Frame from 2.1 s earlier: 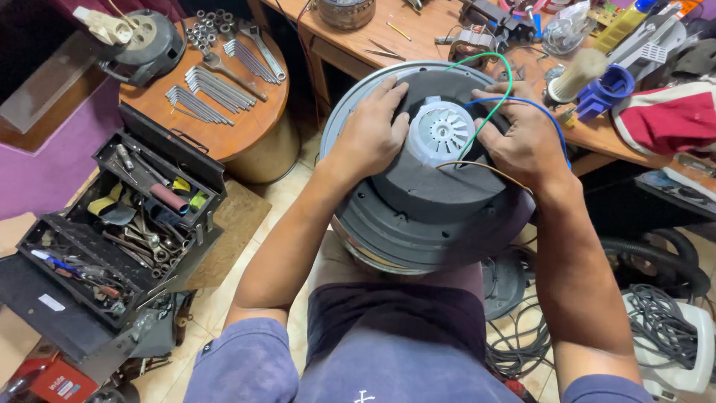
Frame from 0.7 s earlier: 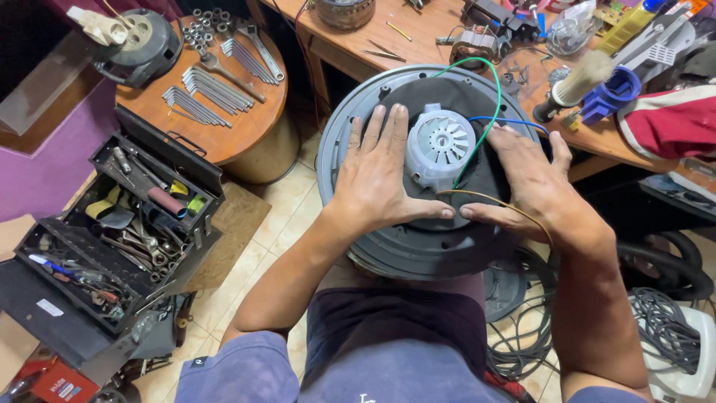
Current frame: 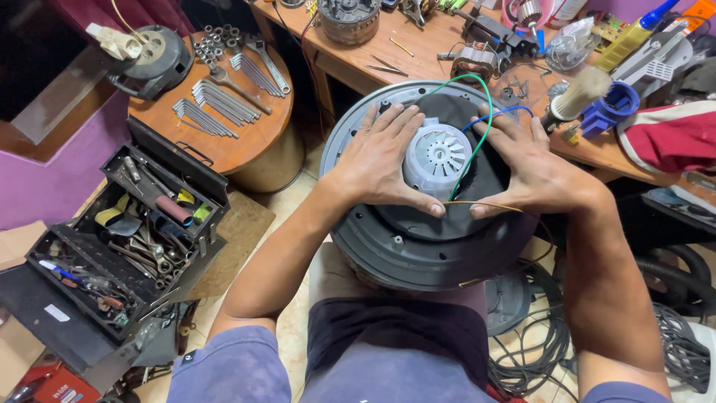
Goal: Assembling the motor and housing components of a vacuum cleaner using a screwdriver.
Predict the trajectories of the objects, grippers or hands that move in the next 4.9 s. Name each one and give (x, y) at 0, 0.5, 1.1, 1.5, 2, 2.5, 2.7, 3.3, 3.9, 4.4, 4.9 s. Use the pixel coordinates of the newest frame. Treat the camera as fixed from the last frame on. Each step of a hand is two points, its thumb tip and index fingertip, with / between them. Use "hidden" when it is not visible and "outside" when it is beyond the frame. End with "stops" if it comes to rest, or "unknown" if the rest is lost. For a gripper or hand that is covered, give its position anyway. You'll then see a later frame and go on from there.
green, blue and brown motor wires: (489, 118) (489, 118) (489, 118) (489, 118) (483, 181) (447, 154) (457, 155) (514, 129) (488, 147) (488, 147) (487, 165)
left hand: (435, 217)/(415, 113) (435, 201)/(427, 101) (434, 240)/(406, 115) (430, 218)/(406, 159) (461, 203)/(469, 181) (425, 189)/(422, 178) (446, 182)/(441, 168) (496, 145)/(499, 112) (404, 167)/(378, 120) (391, 136)/(397, 101) (435, 187)/(446, 147)
right hand: (479, 218)/(480, 126) (452, 201)/(456, 113) (448, 229)/(471, 128) (467, 225)/(485, 198) (526, 223)/(511, 204) (477, 120)/(484, 104) (510, 132)/(517, 118) (589, 127)/(587, 114) (511, 158)/(513, 142) (507, 209)/(517, 202) (600, 225)/(579, 207)

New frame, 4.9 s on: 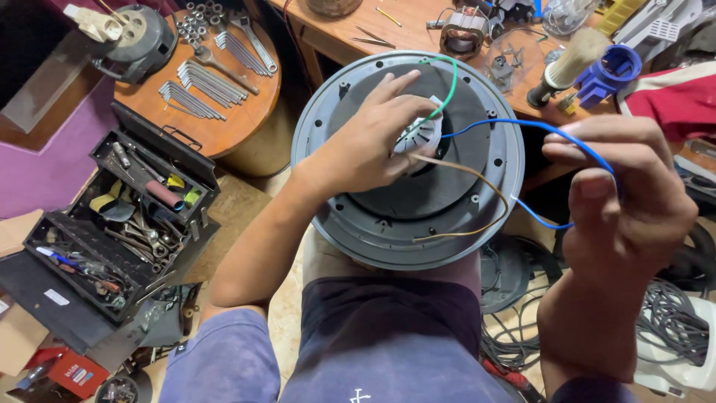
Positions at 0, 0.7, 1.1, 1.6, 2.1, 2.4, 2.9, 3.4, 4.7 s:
green, blue and brown motor wires: (475, 125) (485, 133) (501, 132) (502, 100) (502, 41) (492, 77) (473, 81) (503, 41) (478, 77)
left hand: (426, 155)/(436, 113) (483, 132)/(495, 125) (304, 7)/(333, 46) outside/(406, 6) unknown
right hand: (589, 176)/(570, 163) (450, 176)/(466, 182) (509, 138)/(502, 131) (518, 95)/(524, 70) (518, 31)/(534, 7) (540, 60)/(584, 45) (483, 86)/(492, 69) (540, 48)/(544, 23) (521, 62)/(525, 83)

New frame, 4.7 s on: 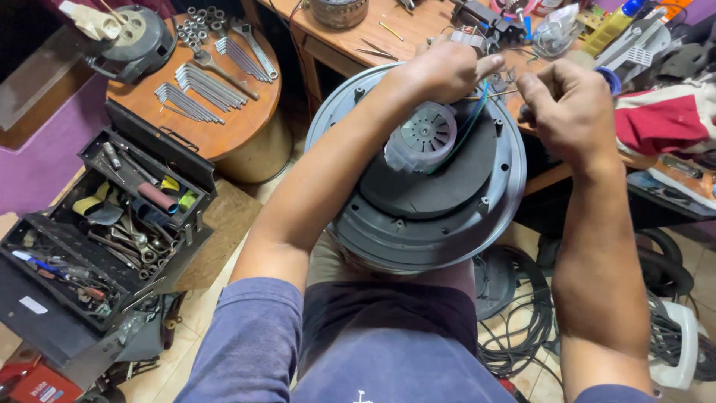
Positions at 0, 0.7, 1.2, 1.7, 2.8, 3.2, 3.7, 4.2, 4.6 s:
black foam ring: (425, 148) (417, 155) (296, 117) stops
green, blue and brown motor wires: (483, 92) (483, 115) (483, 115) (483, 115) (483, 115) (483, 115) (483, 115) (483, 115) hidden
round blue plastic motor cover: hidden hidden outside outside outside outside (566, 372) (439, 236) (337, 129)
left hand: (498, 68)/(472, 75) (416, 190)/(401, 97) (502, 328)/(521, 286) outside outside outside (410, 342)/(423, 252) (230, 238)/(243, 144) (110, 137)/(121, 64)
right hand: (522, 80)/(524, 100) (448, 190)/(471, 116) (535, 276)/(506, 246) outside outside outside outside (603, 353)/(581, 292) (488, 194)/(473, 145)

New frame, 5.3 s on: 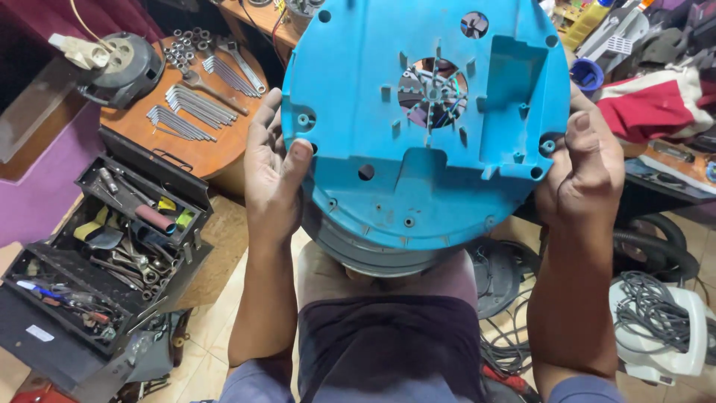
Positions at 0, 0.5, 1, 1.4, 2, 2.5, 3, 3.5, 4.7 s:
round blue plastic motor cover: (425, 101) outside outside outside outside outside outside outside outside
left hand: (296, 142)/(274, 92) (254, 54)/(223, 15) (225, 55)/(198, 7) (217, 32)/(192, 11) (198, 22)/(200, 31) outside outside outside outside
right hand: (590, 110)/(555, 71) outside outside outside outside outside outside outside (306, 2)/outside

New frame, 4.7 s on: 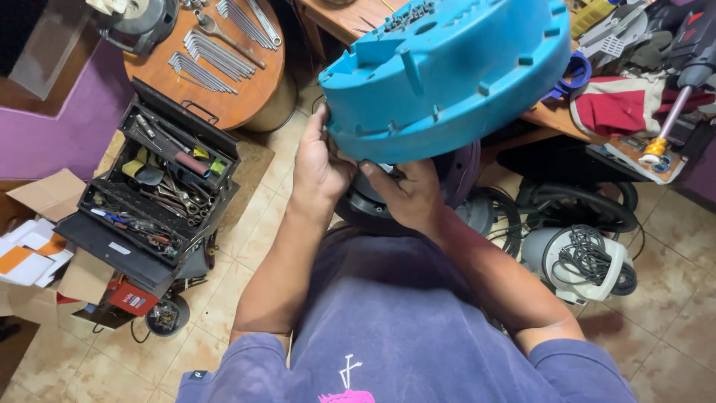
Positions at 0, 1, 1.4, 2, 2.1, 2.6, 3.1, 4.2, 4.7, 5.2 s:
round blue plastic motor cover: (447, 69) (413, 85) (413, 85) (442, 106) (448, 111) (448, 115) (432, 66) outside (289, 17) (300, 53)
left hand: (323, 105)/(348, 99) (291, 92)/(312, 81) (292, 96)/(315, 87) (319, 134)/(335, 109) (323, 139)/(346, 123) (323, 149)/(348, 141) (312, 113)/(330, 84) (301, 74)/(279, 64) (201, 89)/(216, 67) (204, 111)/(219, 98)
right hand: (366, 170)/(367, 149) (512, 135)/(494, 112) (510, 145)/(495, 107) (539, 180)/(512, 157) (542, 185)/(511, 153) (547, 186)/(516, 155) (592, 131)/(593, 92) (536, 106)/(531, 103) (490, 80)/(500, 73) (517, 34)/(517, 23)

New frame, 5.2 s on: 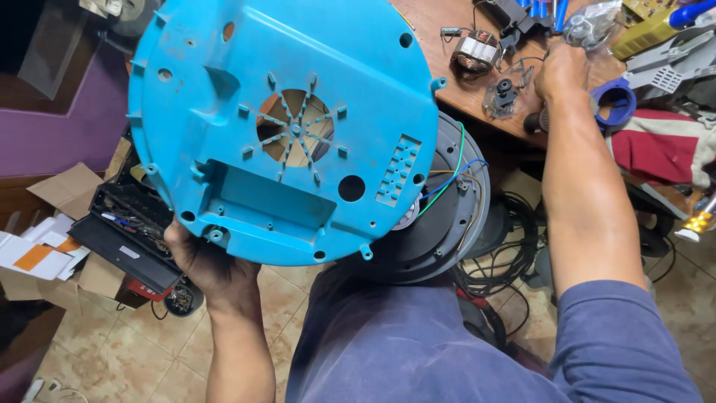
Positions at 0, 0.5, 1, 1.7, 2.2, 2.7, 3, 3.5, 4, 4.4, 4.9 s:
round grey vacuum motor housing with motor: (431, 218) (431, 218) (431, 218) (431, 218) (431, 218) (431, 218) (431, 218) (431, 218) (431, 218) (431, 218) (366, 211)
round blue plastic motor cover: (285, 129) (318, 129) (412, 130) (516, 150) (318, 158) (155, 193) (147, 199) (139, 195) (151, 194) stops
left hand: (174, 213)/(191, 194) (203, 205)/(221, 190) (257, 171)/(286, 151) (306, 201)/(306, 180) (218, 229)/(222, 191) (153, 250)/(160, 239) (165, 240)/(180, 238) (173, 222)/(191, 220) (182, 221)/(198, 236) (209, 193)/(210, 188) (307, 197)/(301, 183)
right hand: (549, 67)/(551, 53) (534, 64)/(539, 48) (545, 127)/(493, 113) (562, 186)/(515, 146) (461, 166)/(420, 141) (166, 173)/(197, 121) (172, 193)/(173, 149) (183, 217)/(182, 180) (183, 206)/(187, 183) (168, 187)/(159, 162) (485, 215)/(484, 210)

